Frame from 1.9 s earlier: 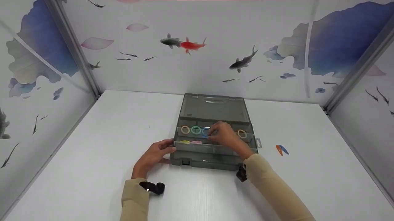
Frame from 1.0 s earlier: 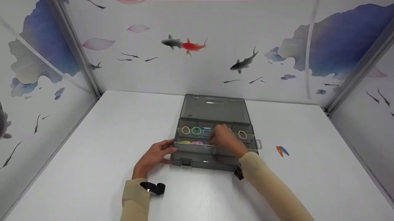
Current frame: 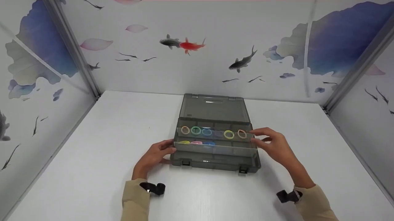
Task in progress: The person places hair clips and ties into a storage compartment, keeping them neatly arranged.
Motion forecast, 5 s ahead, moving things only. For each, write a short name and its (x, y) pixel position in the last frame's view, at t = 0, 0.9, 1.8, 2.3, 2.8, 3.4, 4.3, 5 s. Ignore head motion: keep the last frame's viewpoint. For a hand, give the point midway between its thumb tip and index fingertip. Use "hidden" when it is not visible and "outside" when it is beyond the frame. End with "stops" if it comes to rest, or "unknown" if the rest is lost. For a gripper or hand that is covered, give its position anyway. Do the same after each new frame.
blue hair clip: (284, 149) (284, 149) (283, 149) (282, 148) (283, 146) (277, 134) (237, 124) (221, 136)
right hand: (252, 137) (292, 141) (286, 149) (285, 150) (286, 149) (281, 137) (242, 127) (226, 138)

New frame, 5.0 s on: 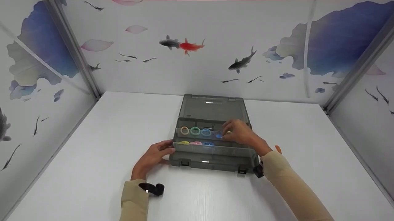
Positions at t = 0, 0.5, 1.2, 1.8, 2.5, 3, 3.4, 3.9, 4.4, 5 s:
blue hair clip: (220, 136) (218, 142) stops
orange hair clip: (278, 149) (278, 149) (278, 149) (278, 149) (278, 149) (279, 151) (279, 149) (277, 148) (274, 144) (263, 132)
right hand: (225, 138) (224, 144) (225, 138) (245, 137) (274, 142) (280, 147) (281, 149) (279, 150) (276, 146) (266, 135)

